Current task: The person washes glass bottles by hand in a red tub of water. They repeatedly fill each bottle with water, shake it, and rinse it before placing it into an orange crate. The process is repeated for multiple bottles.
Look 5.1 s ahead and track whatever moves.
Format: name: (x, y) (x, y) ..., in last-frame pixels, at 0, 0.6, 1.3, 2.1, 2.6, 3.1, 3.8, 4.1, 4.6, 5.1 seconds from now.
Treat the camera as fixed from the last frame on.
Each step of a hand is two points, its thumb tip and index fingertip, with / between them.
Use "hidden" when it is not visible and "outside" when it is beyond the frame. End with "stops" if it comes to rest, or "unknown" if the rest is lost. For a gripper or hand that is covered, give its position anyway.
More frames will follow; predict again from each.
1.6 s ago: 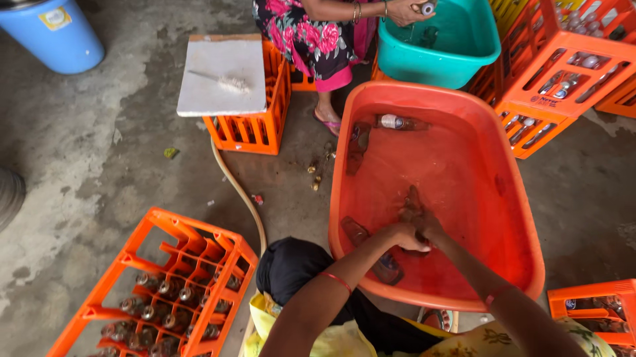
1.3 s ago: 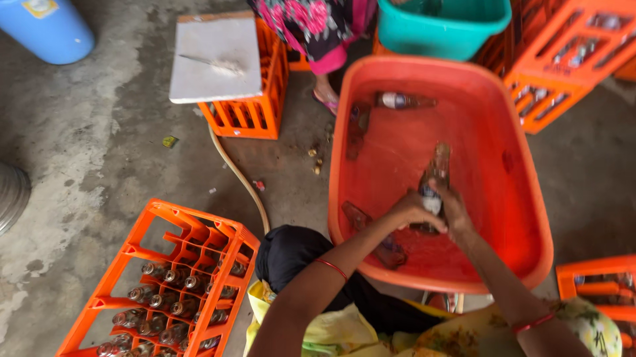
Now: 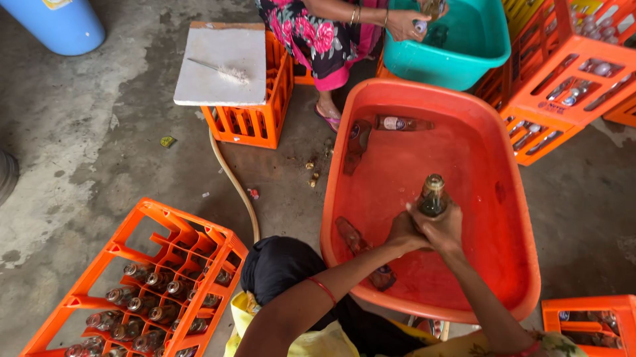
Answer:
glass soda bottle with blue label: (431, 203) (429, 263) (531, 191) (507, 183) (484, 191) (469, 191) (462, 182) (467, 186) (461, 182) (459, 177)
left hand: (437, 246)/(428, 232) (405, 268)/(407, 256) (391, 235)/(386, 221) (441, 180)/(439, 170) (427, 171)/(430, 173) (401, 163)/(413, 173) (414, 160)/(418, 180) (413, 163)/(416, 166) (440, 198)/(434, 162) (440, 186)/(429, 152)
right hand: (413, 209)/(426, 202) (414, 251)/(414, 244) (516, 185)/(544, 176) (523, 177)/(527, 175) (519, 181)/(510, 169) (485, 185)/(490, 167) (504, 178)/(505, 168) (512, 184)/(517, 167) (525, 187)/(527, 170) (513, 183)/(510, 177)

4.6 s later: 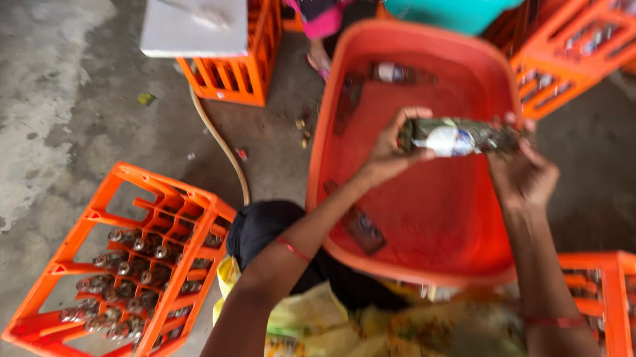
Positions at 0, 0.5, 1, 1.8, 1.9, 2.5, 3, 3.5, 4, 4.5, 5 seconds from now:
glass soda bottle with blue label: (460, 137) (457, 131) (447, 130) (431, 130) (430, 127) (431, 127) (429, 128) (427, 125) (435, 131) (443, 143) (448, 144)
left hand: (435, 156)/(430, 114) (436, 143)/(425, 103) (419, 120)/(407, 112) (417, 116)/(406, 122) (420, 119)/(406, 122) (420, 120)/(403, 125) (419, 120)/(400, 125) (421, 117)/(406, 121) (443, 142)/(434, 112) (438, 130)/(439, 122) (424, 122)/(438, 125)
right hand: (532, 140)/(535, 119) (518, 135)/(515, 128) (499, 139)/(503, 115) (481, 132)/(480, 133) (479, 136)/(478, 136) (477, 138)/(474, 137) (476, 137)/(472, 138) (474, 136)/(472, 138) (475, 141)/(466, 142) (475, 154)/(460, 145) (490, 144)/(479, 145)

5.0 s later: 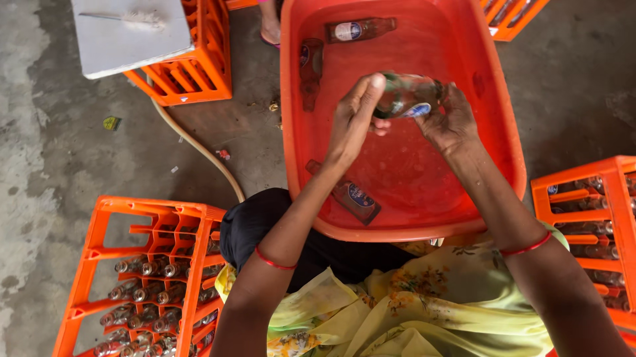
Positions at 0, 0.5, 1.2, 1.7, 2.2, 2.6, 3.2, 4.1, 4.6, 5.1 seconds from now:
glass soda bottle with blue label: (409, 97) (397, 95) (376, 94) (379, 97) (386, 87) (381, 81) (378, 97) (366, 94) (372, 96) (413, 150)
left hand: (372, 83)/(390, 81) (353, 76)/(367, 88) (368, 80)/(353, 73) (376, 88)/(360, 72) (312, 67)/(326, 86) (302, 72)/(327, 95) (315, 73)/(326, 92) (320, 73)/(318, 87) (356, 90)/(340, 79) (401, 192)/(391, 150)
right hand: (454, 84)/(444, 89) (443, 87)/(436, 93) (430, 95)/(413, 97) (430, 97)/(416, 98) (461, 76)/(432, 68) (465, 72)/(445, 80) (445, 93)/(428, 93) (427, 103)/(423, 94) (435, 95)/(424, 96) (404, 139)/(413, 134)

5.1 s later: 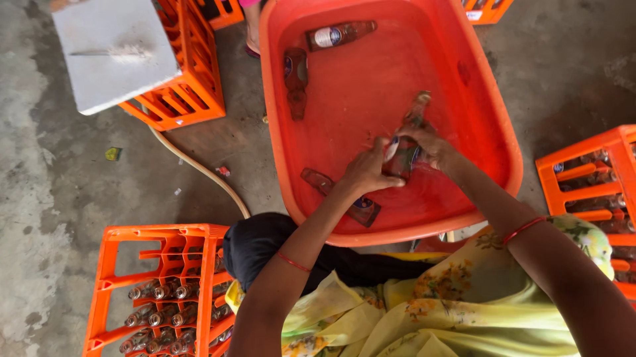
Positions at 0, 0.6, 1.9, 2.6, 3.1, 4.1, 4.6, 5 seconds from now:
glass soda bottle with blue label: (407, 139) (407, 158) (400, 155) (426, 80) (393, 91) (365, 89) stops
left hand: (400, 183)/(384, 142) (388, 200)/(388, 181) (386, 200)/(380, 186) (408, 135)/(382, 101) (359, 91)/(351, 97) (338, 80)/(329, 76) (340, 80)/(329, 72) (348, 82)/(333, 65)
right hand: (397, 129)/(406, 123) (396, 155)/(400, 143) (389, 147)/(397, 137) (426, 65)/(436, 58) (450, 66)/(438, 67) (420, 85)/(416, 85) (422, 86)/(413, 85) (422, 90)/(412, 85)

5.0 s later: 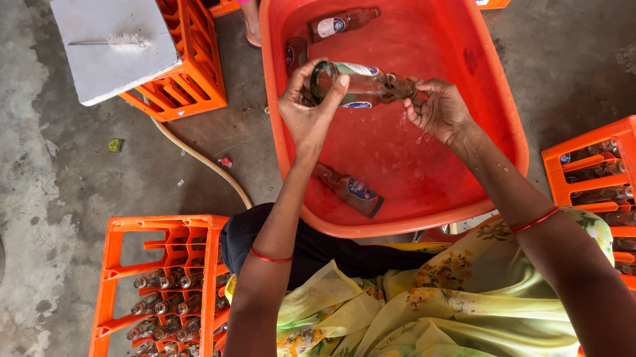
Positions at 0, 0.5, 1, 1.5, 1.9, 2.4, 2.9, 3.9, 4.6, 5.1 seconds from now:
glass soda bottle with blue label: (364, 86) (379, 109) (382, 115) (388, 110) (388, 119) (352, 125) (177, 221) (210, 259) (203, 256) (203, 256)
left hand: (342, 76)/(327, 59) (391, 110)/(376, 74) (397, 118)/(378, 92) (392, 138)/(376, 100) (347, 83)/(376, 99) (338, 91)/(307, 52) (165, 212)/(154, 211) (215, 248)/(201, 247) (299, 128)/(305, 112) (325, 127)/(318, 101)
right hand: (420, 85)/(410, 80) (401, 116)/(395, 122) (407, 116)/(400, 123) (406, 86)/(406, 90) (403, 101)/(390, 110) (326, 157)/(318, 131) (361, 139)/(344, 108) (335, 168)/(329, 151) (328, 72)/(325, 45) unknown

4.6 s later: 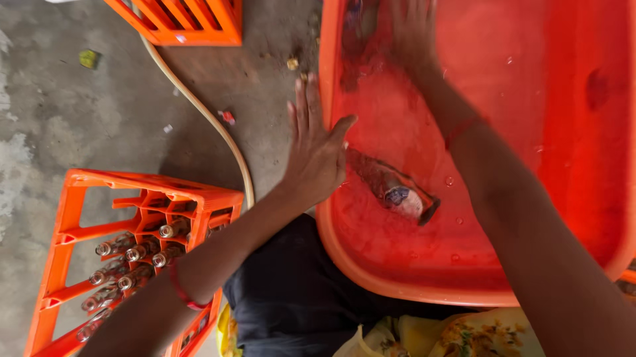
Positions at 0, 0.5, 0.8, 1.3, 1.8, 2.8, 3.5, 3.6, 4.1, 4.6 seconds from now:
glass soda bottle with blue label: hidden hidden (437, 48) (508, 176) (569, 247) outside (559, 203) (526, 205) (562, 190) (601, 186)
glass soda bottle with blue label: (358, 35) (358, 35) (352, 50) (382, 113) (417, 207) stops
left hand: (340, 143)/(354, 121) (370, 142)/(371, 103) (359, 100)/(359, 70) (392, 158)/(389, 120) (489, 214)/(485, 158) (540, 259)/(542, 226) (490, 229)/(471, 199) (473, 230)/(456, 203) (513, 215)/(499, 187) (486, 189)/(471, 142)

